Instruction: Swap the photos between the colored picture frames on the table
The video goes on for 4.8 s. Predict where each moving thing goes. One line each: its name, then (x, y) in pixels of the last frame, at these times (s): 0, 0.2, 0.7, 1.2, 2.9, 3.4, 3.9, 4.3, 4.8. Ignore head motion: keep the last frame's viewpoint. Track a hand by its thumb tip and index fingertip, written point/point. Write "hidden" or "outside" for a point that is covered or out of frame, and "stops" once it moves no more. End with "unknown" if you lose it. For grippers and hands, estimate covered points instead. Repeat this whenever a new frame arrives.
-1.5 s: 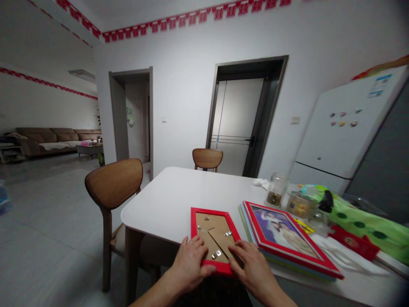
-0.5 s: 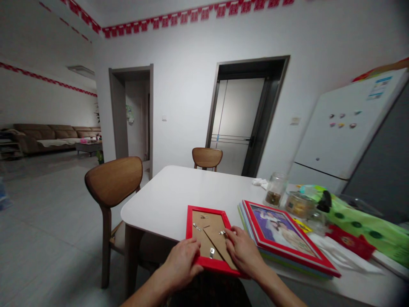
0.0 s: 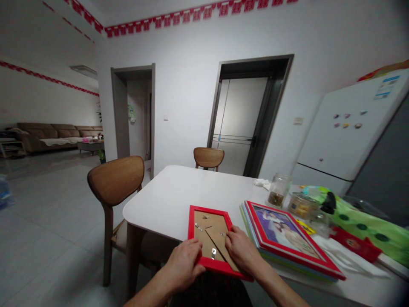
red picture frame (red-dress couple photo): (216, 239) (211, 239) (205, 238) (208, 239) (336, 226) (257, 201) (233, 191) stops
brown backing board with stand: (215, 237) (212, 236) (214, 237) (213, 245) hidden hidden hidden hidden hidden
photo of couple in red dress and dark suit: hidden hidden hidden hidden (326, 225) (254, 201) (230, 189) stops
red picture frame with purple wedding photo: (287, 235) (287, 235) (287, 235) (287, 235) (304, 250) (249, 221) (221, 193) stops
light blue picture frame: (279, 254) (279, 254) (279, 254) (279, 254) (289, 257) (242, 228) (217, 209) stops
green picture frame: (279, 261) (279, 261) (279, 261) (279, 261) (305, 263) (251, 228) (224, 210) stops
left hand: (204, 269)/(205, 249) (203, 273)/(205, 251) (204, 274)/(205, 254) (200, 280)/(204, 261) (268, 234)/(261, 219) (226, 222)/(219, 208) (201, 201)/(191, 191) (242, 178)/(223, 149) (206, 166)/(217, 189)
right hand: (227, 235)/(227, 242) (211, 234)/(207, 230) (202, 232)/(197, 228) (208, 218)/(210, 221) (311, 235)/(308, 240) (258, 216)/(253, 219) (240, 195)/(243, 193) (241, 178)/(248, 153) (247, 175)/(241, 195)

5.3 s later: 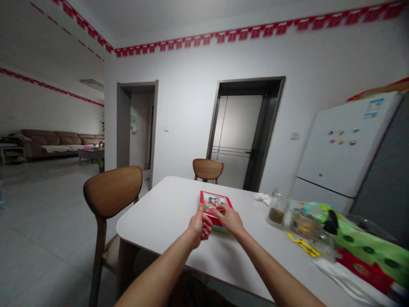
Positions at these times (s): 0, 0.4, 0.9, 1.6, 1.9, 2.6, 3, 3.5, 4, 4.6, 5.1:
red picture frame (red-dress couple photo): (215, 206) (218, 219) (230, 263) (221, 275) (222, 274) (222, 268) (220, 268) (220, 267) (221, 269) (223, 269) (225, 276)
brown backing board with stand: hidden hidden (230, 261) (220, 271) (221, 271) (221, 267) (218, 268) (218, 267) (218, 266) (220, 267) (217, 253)
photo of couple in red dress and dark suit: (215, 204) (218, 217) hidden hidden hidden hidden hidden hidden hidden hidden hidden
left hand: (201, 203)/(210, 223) (208, 222)/(209, 224) outside/(263, 280) outside/(257, 304) outside/(233, 282) (201, 273)/(201, 249) (201, 273)/(202, 252) (200, 271)/(200, 248) (200, 271)/(201, 249) (200, 268)/(201, 248) (205, 258)/(205, 249)
right hand: (213, 209)/(216, 212) (213, 235)/(208, 227) (258, 249)/(254, 237) (245, 272)/(238, 259) (245, 271)/(237, 259) (237, 259)/(235, 256) (215, 239)/(214, 240) (204, 251)/(203, 249) (216, 269)/(208, 263) (221, 276)/(219, 258) (223, 258)/(219, 245)

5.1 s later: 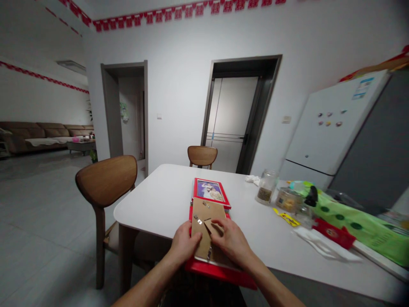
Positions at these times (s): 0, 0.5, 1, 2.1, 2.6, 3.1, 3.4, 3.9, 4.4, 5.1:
red picture frame (red-dress couple photo): (217, 247) (217, 243) (220, 243) (227, 243) (227, 245) (224, 242) stops
brown backing board with stand: (210, 229) (182, 224) (166, 224) (162, 224) stops
photo of couple in red dress and dark suit: hidden (216, 241) (219, 241) (190, 230) (194, 235) (194, 233) (194, 232) (193, 232) (201, 213) (229, 239)
left hand: (199, 234)/(200, 227) (172, 215)/(173, 221) (153, 217)/(151, 209) (170, 231)/(169, 217) (179, 247)/(182, 227) (191, 249)/(198, 234) (190, 244)/(197, 234) (190, 242)/(197, 232) (194, 224)/(199, 215) (211, 250)/(206, 227)
right hand: (216, 233)/(212, 222) (224, 231)/(224, 223) (240, 238)/(240, 224) (245, 236)/(244, 229) (244, 237)/(244, 232) (244, 238)/(243, 231) (244, 238)/(244, 231) (244, 237)/(242, 231) (240, 232)/(237, 224) (239, 235)/(231, 229)

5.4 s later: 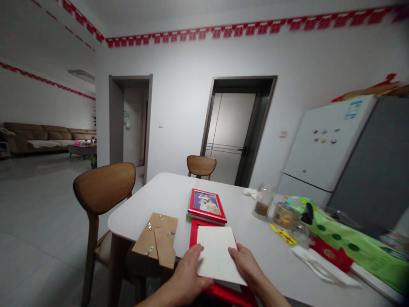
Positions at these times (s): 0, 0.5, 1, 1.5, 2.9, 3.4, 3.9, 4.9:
red picture frame (red-dress couple photo): (216, 257) (216, 257) (216, 257) (216, 257) (211, 251) (209, 251) stops
brown backing board with stand: (157, 237) (157, 237) (157, 237) (157, 237) (157, 237) (157, 237) (159, 236) (208, 249)
photo of couple in red dress and dark suit: (219, 253) (216, 249) (216, 248) (214, 251) (208, 251) (208, 251) (208, 251) hidden
white wiping tissue: (322, 267) (322, 267) (322, 267) (322, 267) hidden hidden (341, 285) (335, 288)
left hand: (209, 284)/(203, 246) (206, 301)/(207, 254) (202, 300)/(209, 275) (202, 298)/(208, 272) (190, 289)/(200, 272) (188, 282)/(196, 259) (145, 259)/(160, 238) (213, 275)/(218, 262)

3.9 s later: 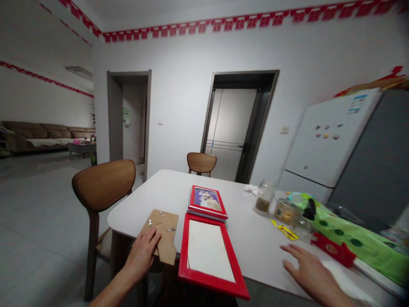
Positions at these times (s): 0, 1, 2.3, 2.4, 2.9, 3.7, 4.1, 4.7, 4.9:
red picture frame (red-dress couple photo): (208, 250) (208, 250) (206, 247) (207, 248) (209, 250) (207, 251) (207, 255) (208, 259) (208, 260)
brown backing board with stand: (158, 234) (209, 246) (206, 245) (207, 245) (208, 248) (206, 249) (204, 254) (206, 258) (208, 257)
left hand: (145, 257)/(160, 236) (214, 273)/(219, 259) (202, 284)/(202, 260) (202, 285)/(201, 260) (201, 286)/(200, 262) (200, 290)/(201, 266) (200, 297)/(200, 267) outside/(210, 277) (214, 298)/(218, 276)
right hand: (287, 261)/(283, 250) (230, 275)/(222, 254) (207, 288)/(201, 273) (208, 286)/(201, 270) (220, 247)/(217, 249) (195, 241)/(189, 243) (200, 232)/(198, 230) (205, 222)/(206, 226) (230, 225)/(226, 226)

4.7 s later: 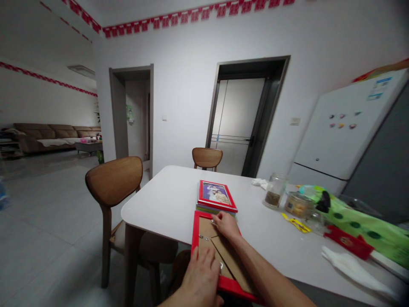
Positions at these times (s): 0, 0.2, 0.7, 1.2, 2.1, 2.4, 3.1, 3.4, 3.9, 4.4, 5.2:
red picture frame (red-dress couple photo): (220, 250) (222, 251) (261, 232) (286, 243) (280, 241) stops
photo of couple in red dress and dark suit: hidden hidden (263, 230) (286, 242) (280, 240) stops
red picture frame with purple wedding photo: (217, 194) (217, 194) (217, 194) (217, 194) (216, 193) (216, 199) (233, 238) (222, 242) (217, 241) (219, 242) (216, 239)
left hand: (226, 303)/(223, 266) (229, 286)/(231, 265) (252, 234)/(235, 210) (282, 271)/(269, 241) (217, 217)/(211, 209) unknown
right hand: (215, 215)/(216, 219) (241, 217)/(237, 218) (270, 241)/(269, 231) (299, 240)/(293, 236) (219, 209)/(217, 199) (216, 215)/(215, 212) (263, 232)/(259, 220) (242, 243)/(238, 228) (237, 246)/(231, 244) (232, 236)/(227, 238) (220, 260)/(211, 256)

